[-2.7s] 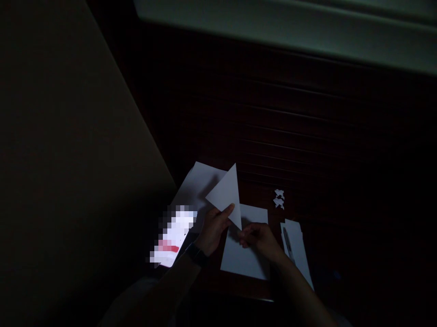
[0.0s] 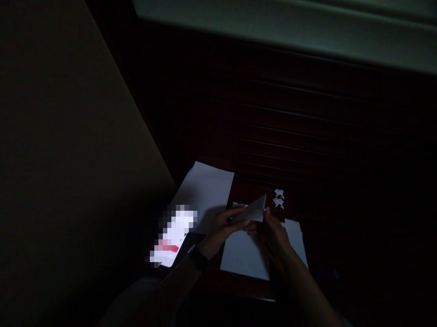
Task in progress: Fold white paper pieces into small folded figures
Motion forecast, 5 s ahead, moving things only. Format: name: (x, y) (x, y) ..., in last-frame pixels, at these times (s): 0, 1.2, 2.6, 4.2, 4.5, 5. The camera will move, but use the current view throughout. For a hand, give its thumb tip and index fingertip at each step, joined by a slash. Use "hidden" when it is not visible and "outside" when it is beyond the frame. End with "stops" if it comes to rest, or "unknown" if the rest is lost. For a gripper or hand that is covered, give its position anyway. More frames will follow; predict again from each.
creased white paper square: (253, 212) (252, 212) (269, 203) (246, 207) (243, 210) (249, 214)
left hand: (248, 222)/(249, 209) (243, 215)/(246, 209) (240, 217)/(242, 223) (237, 207)/(237, 199) (229, 202)/(234, 201) (227, 203)/(227, 191)
right hand: (267, 209)/(252, 214) (259, 212)/(249, 215) (280, 213)/(278, 206) (264, 214)/(262, 211) (271, 213)/(268, 203) (275, 223)/(268, 213)

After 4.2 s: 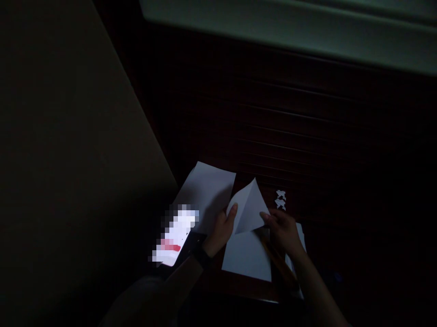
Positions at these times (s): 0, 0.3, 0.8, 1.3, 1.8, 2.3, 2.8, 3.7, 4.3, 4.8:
creased white paper square: (248, 208) (244, 211) (250, 214) (256, 215) (254, 212) (250, 217) (252, 223) (255, 221) (252, 231) (249, 234)
left hand: (239, 207)/(239, 199) (231, 202)/(236, 202) (228, 204)/(229, 191) (228, 213)/(233, 211) (238, 228)/(242, 224) (245, 215)/(243, 215) (245, 213)/(241, 205) (245, 214)/(246, 208) (248, 220)/(251, 214) (248, 219)/(246, 214)
right hand: (266, 215)/(263, 212) (272, 214)/(270, 204) (276, 224)/(270, 214) (281, 222)/(279, 217) (281, 213)/(283, 218) (261, 214)/(263, 206) (254, 221)/(257, 212) (266, 213)/(266, 203) (268, 218)/(268, 218) (262, 223)/(264, 229)

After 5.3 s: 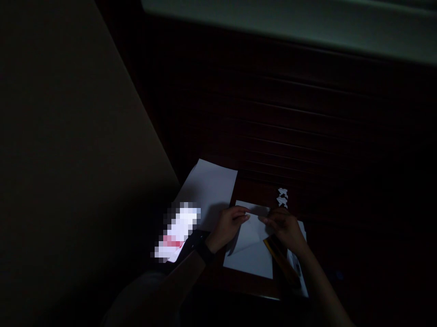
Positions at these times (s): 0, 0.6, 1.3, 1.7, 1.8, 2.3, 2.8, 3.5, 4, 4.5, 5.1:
creased white paper square: (251, 231) (251, 231) (252, 228) (254, 225) (254, 226) (258, 227) (259, 227) (259, 219) (247, 238) (249, 239) (248, 233)
left hand: (249, 216)/(251, 213) (251, 217)/(252, 215) (248, 213)/(249, 210) (246, 211)/(246, 208) (247, 212)/(246, 209) (249, 215)/(250, 211) (251, 218)/(254, 213) (245, 210)/(246, 206) (247, 212)/(245, 210) (246, 211)/(244, 207) (245, 211)/(249, 203)
right hand: (265, 220)/(268, 226) (264, 219)/(268, 226) (272, 215)/(273, 210) (268, 213)/(266, 207) (266, 214)/(265, 210) (268, 213)/(266, 212) (269, 213)/(267, 213) (262, 215)/(258, 210) (248, 232)/(246, 231) (255, 219)/(248, 222) (255, 217)/(251, 216)

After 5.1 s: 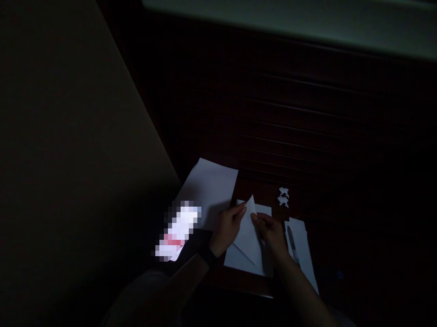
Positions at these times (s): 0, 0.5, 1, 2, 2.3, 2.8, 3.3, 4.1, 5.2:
left hand: (246, 210)/(250, 202) (246, 213)/(250, 204) (251, 217)/(256, 211) (252, 218)/(258, 212) stops
right hand: (256, 216)/(252, 215) (260, 218)/(259, 210) (266, 212)/(265, 208) (267, 211)/(265, 213) (269, 211)/(265, 211) (271, 209)/(268, 209) (270, 210)/(267, 208) (271, 212)/(271, 211) (263, 218)/(266, 223)

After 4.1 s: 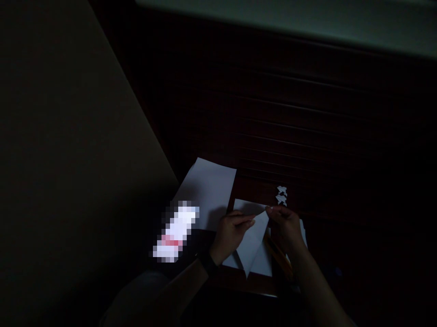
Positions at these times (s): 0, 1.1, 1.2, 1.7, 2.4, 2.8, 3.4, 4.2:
right hand: (270, 210)/(270, 210) (261, 217)/(264, 222) (262, 216)/(266, 223) (261, 217)/(264, 224) (261, 218)/(265, 224) (266, 212)/(267, 214) (269, 211)/(268, 210) (268, 212)/(269, 211)

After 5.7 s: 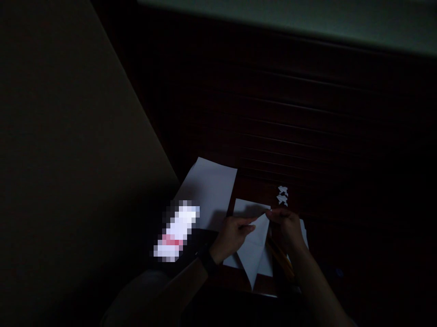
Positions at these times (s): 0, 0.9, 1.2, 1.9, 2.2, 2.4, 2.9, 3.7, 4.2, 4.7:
creased white paper square: (254, 246) (252, 243) (251, 243) (252, 243) (250, 240) (250, 238) (249, 237) (243, 256) (244, 257) (243, 248)
left hand: (256, 227)/(259, 217) (253, 223)/(256, 214) (253, 222)/(256, 213) (253, 220)/(257, 213) (249, 217)/(254, 211) (249, 216)/(254, 210) (249, 215)/(254, 210) (247, 212)/(249, 217) (244, 209)/(248, 217) (244, 209)/(246, 219)
right hand: (268, 212)/(270, 213) (267, 210)/(264, 216) (264, 211)/(262, 217) (265, 211)/(260, 215) unknown

